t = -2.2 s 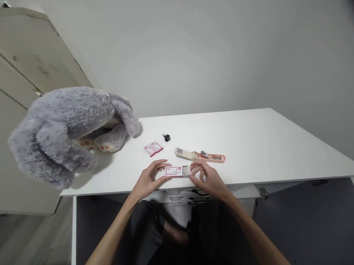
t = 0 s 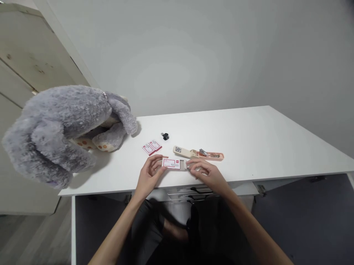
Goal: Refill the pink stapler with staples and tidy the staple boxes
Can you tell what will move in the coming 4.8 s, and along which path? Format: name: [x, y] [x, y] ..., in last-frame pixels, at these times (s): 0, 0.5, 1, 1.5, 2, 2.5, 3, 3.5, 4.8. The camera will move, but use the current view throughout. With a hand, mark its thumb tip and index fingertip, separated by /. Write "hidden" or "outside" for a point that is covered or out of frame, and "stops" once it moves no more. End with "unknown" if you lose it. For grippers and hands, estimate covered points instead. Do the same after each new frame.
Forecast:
red and white staple box: [173, 164] [175, 167] [163, 159] [159, 157] [158, 157] [156, 157] [152, 158] stops
strip of metal staples: [186, 165] [188, 172] [188, 170] [188, 170] [188, 170] [213, 156] [217, 155] hidden hidden
left hand: [166, 166]/[162, 158] [169, 169]/[166, 159] [162, 162]/[157, 155] [157, 161]/[149, 160] [156, 161]/[150, 160] [157, 163]/[153, 156] [177, 168]/[181, 152] [178, 170]/[183, 156] [176, 169]/[182, 159]
right hand: [191, 171]/[191, 174] [190, 174]/[190, 176] [190, 172]/[191, 174] [189, 172]/[190, 174] [190, 171]/[191, 172] [215, 157]/[211, 155] [219, 154]/[215, 152] [208, 151]/[202, 150] [212, 153]/[211, 145]

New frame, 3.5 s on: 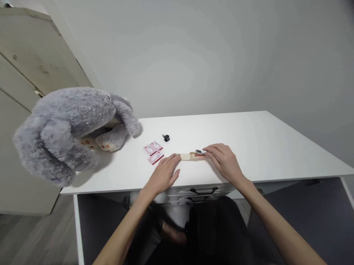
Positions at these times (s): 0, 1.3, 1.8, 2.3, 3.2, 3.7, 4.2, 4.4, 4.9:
pink and cream stapler: [195, 156] [196, 156] [196, 158] [188, 153] [189, 152] [195, 153] stops
red and white staple box: [156, 158] [156, 158] [156, 158] [156, 158] [156, 158] [163, 155] [179, 163] [184, 162] [190, 162]
left hand: [179, 170]/[184, 157] [177, 170]/[182, 160] [175, 169]/[182, 162] [175, 169]/[181, 161] [170, 167]/[175, 158] [168, 166]/[170, 156] [179, 173]/[181, 160] [182, 174]/[186, 161] [186, 172]/[190, 158]
right hand: [208, 152]/[202, 151] [212, 155]/[211, 146] [206, 154]/[210, 145] [189, 152]/[187, 147] [194, 159]/[190, 145] [200, 170]/[199, 149] stops

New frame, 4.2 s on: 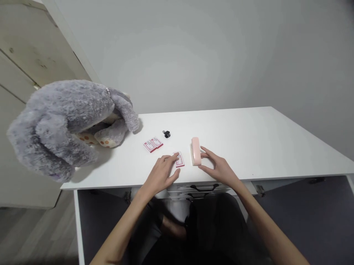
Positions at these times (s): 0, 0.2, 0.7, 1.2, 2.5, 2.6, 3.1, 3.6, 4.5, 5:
red and white staple box: [179, 160] [184, 159] [189, 159] [189, 162] stops
pair of red and white staple boxes: [153, 144] [153, 144] [153, 144] [155, 144] [187, 152] stops
black binder clip: [167, 134] [167, 134] [167, 134] [167, 134] [167, 134] [167, 134] [167, 134] [167, 134] [183, 143] [186, 144]
left hand: [179, 170]/[181, 157] [182, 171]/[186, 158] [187, 168]/[190, 155] [160, 147]/[151, 135] [197, 166]/[192, 137] [198, 166]/[194, 138] [176, 141]/[181, 134] [176, 141]/[178, 134] [172, 149]/[185, 140] [174, 149]/[187, 140]
right hand: [200, 165]/[199, 146] [201, 165]/[199, 147] [202, 165]/[199, 148] [204, 164]/[203, 145] [208, 153]/[207, 145] stops

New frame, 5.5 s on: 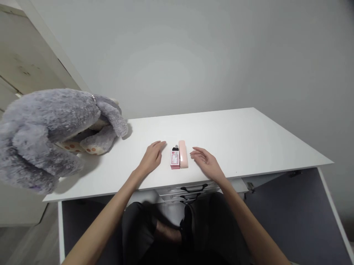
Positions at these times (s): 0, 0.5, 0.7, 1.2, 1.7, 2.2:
pink and cream stapler: [183, 154] [183, 154] [183, 154] [183, 154] [183, 154] [191, 154]
red and white staple box: [175, 168] [175, 168] [175, 168] [175, 168] [175, 168] [183, 167]
pair of red and white staple boxes: [175, 158] [175, 158] [175, 158] [175, 158] [175, 158] [183, 158]
left hand: [159, 153]/[166, 143] [134, 147]/[132, 140] [134, 149]/[133, 142] [135, 152]/[135, 143] stops
right hand: [195, 155]/[193, 149] [142, 172]/[141, 160] [138, 163]/[143, 151] [146, 152]/[153, 143] [151, 151]/[160, 142] [158, 151]/[166, 141]

